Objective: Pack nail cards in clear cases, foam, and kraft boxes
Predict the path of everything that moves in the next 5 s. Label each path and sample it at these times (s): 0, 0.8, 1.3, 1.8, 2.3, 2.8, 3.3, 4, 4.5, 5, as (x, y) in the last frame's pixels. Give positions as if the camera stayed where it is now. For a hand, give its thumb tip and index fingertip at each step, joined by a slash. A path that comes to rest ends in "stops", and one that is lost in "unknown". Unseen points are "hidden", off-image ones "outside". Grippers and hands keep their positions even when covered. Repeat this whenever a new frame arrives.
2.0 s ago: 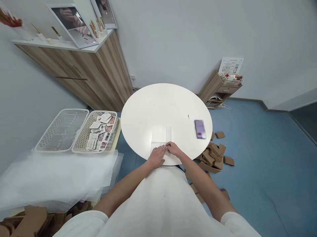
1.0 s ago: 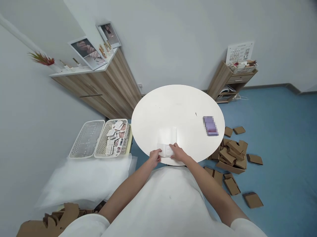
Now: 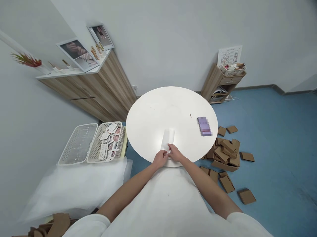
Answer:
white foam-wrapped nail case: (167, 144) (169, 149) (169, 149) (168, 144) (168, 143) (168, 142) (168, 142) (150, 138) (136, 131) (136, 131)
left hand: (167, 155)/(168, 156) (168, 161)/(170, 151) (167, 157)/(167, 150) (165, 149)/(163, 144) (166, 146)/(165, 143) (165, 146)/(159, 142) (165, 150)/(161, 148) (148, 145)/(146, 142) (134, 138)/(132, 134) (134, 139)/(131, 134)
right hand: (168, 155)/(167, 145) (169, 166)/(169, 148) (173, 156)/(171, 154) (172, 147)/(172, 145) (172, 143)/(171, 144) (174, 144)/(177, 137) (177, 151)/(177, 144) (153, 144)/(154, 138) (135, 137)/(137, 132) (136, 138)/(138, 132)

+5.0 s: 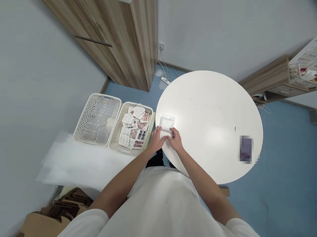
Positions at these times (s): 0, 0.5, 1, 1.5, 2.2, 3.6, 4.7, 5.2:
kraft cardboard mailer box: (42, 226) (42, 226) (42, 226) (42, 226) (74, 226) (81, 236) (151, 183) (205, 168)
left hand: (165, 136)/(162, 127) (167, 146)/(163, 137) (164, 181)/(160, 173) outside/(111, 232) outside outside outside (197, 189)/(194, 177)
right hand: (168, 137)/(170, 128) (177, 147)/(178, 139) (178, 167)/(175, 164) (130, 210)/(132, 197) outside/(79, 236) outside (184, 214)/(181, 193) (233, 188)/(229, 172)

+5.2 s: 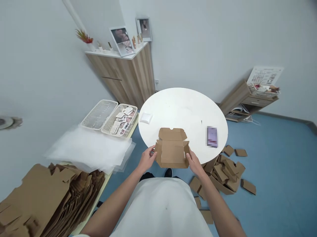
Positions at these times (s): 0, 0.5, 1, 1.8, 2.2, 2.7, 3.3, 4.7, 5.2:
kraft cardboard mailer box: (172, 148) (174, 142) (173, 136) (175, 132) (176, 129) (174, 132) (169, 139) (167, 139) (166, 139)
left hand: (157, 153)/(157, 146) (157, 145)/(158, 139) (159, 145)/(161, 137) (164, 150)/(167, 145) (166, 151)/(170, 140) (166, 148)/(172, 132) (158, 154)/(162, 135) (157, 142)/(156, 142) (156, 142)/(156, 141)
right hand: (187, 154)/(187, 145) (190, 154)/(187, 149) (190, 152)/(196, 148) (190, 138)/(193, 135) (189, 128)/(191, 128) (187, 134)/(186, 136) (172, 159)/(176, 141) (169, 161)/(174, 140) (167, 161)/(173, 141)

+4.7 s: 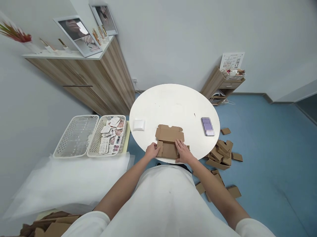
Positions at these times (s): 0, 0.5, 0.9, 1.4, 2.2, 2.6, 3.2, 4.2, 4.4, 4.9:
kraft cardboard mailer box: (169, 143) (169, 142) (169, 142) (170, 142) (176, 138) (176, 136) (176, 136) (181, 130) (181, 128) (182, 126)
left hand: (159, 147)/(158, 148) (157, 148)/(157, 146) (162, 160)/(161, 138) (164, 160)/(163, 139) (174, 155)/(167, 136) (177, 154)/(168, 135) (177, 153)/(168, 135) (177, 142)/(175, 136) (177, 143)/(174, 136) (175, 145)/(170, 137)
right hand: (176, 163)/(175, 141) (175, 164)/(175, 142) (176, 163)/(175, 142) (179, 162)/(177, 141) (191, 144)/(191, 140) (189, 141)/(187, 140) (189, 144)/(188, 142) (193, 140)/(191, 137) stops

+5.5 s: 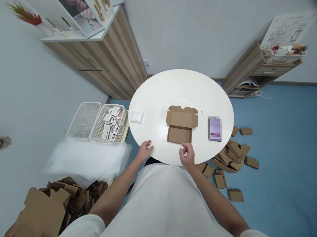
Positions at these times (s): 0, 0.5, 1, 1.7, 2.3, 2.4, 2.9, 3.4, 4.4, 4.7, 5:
white foam-wrapped nail case: (137, 117) (137, 117) (136, 116) (138, 121) (173, 131) (178, 133) (182, 134) (181, 135) (182, 132) stops
left hand: (153, 146)/(151, 141) (133, 129)/(130, 124) (134, 119)/(132, 115) (136, 124)/(134, 121) (168, 132)/(168, 129) (172, 133)/(173, 130) (175, 139)/(175, 130) (177, 142)/(179, 135) (163, 111)/(167, 116) (165, 109)/(172, 115) (162, 109)/(172, 112)
right hand: (181, 150)/(182, 145) (148, 139)/(149, 134) (140, 120)/(145, 116) (142, 123)/(146, 120) (178, 135)/(181, 131) (183, 135)/(184, 131) (186, 138)/(185, 132) (184, 141)/(182, 132) (205, 114)/(197, 119) (200, 111)/(193, 121) (201, 111)/(190, 115)

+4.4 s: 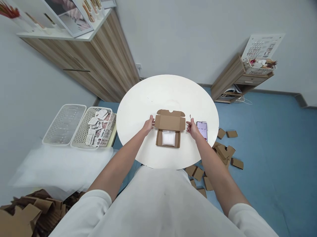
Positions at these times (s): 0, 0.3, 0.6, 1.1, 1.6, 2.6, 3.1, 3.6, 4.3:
kraft cardboard mailer box: (169, 128) (169, 128) (169, 126) (168, 134) (168, 139) (160, 144) (155, 144) (156, 140) (155, 141)
left hand: (151, 115)/(156, 120) (154, 114)/(161, 120) (151, 114)/(160, 117) (153, 126)/(160, 130) (163, 146)/(162, 140) (151, 157)/(149, 143) (145, 146)/(147, 137) (146, 137)/(148, 133) (145, 138)/(147, 133)
right hand: (192, 118)/(186, 123) (188, 116)/(181, 125) (188, 116)/(178, 119) (188, 128)/(179, 131) (177, 145)/(176, 140) (166, 158)/(172, 147) (168, 150)/(170, 142) (169, 139)/(167, 141) (168, 137)/(167, 144)

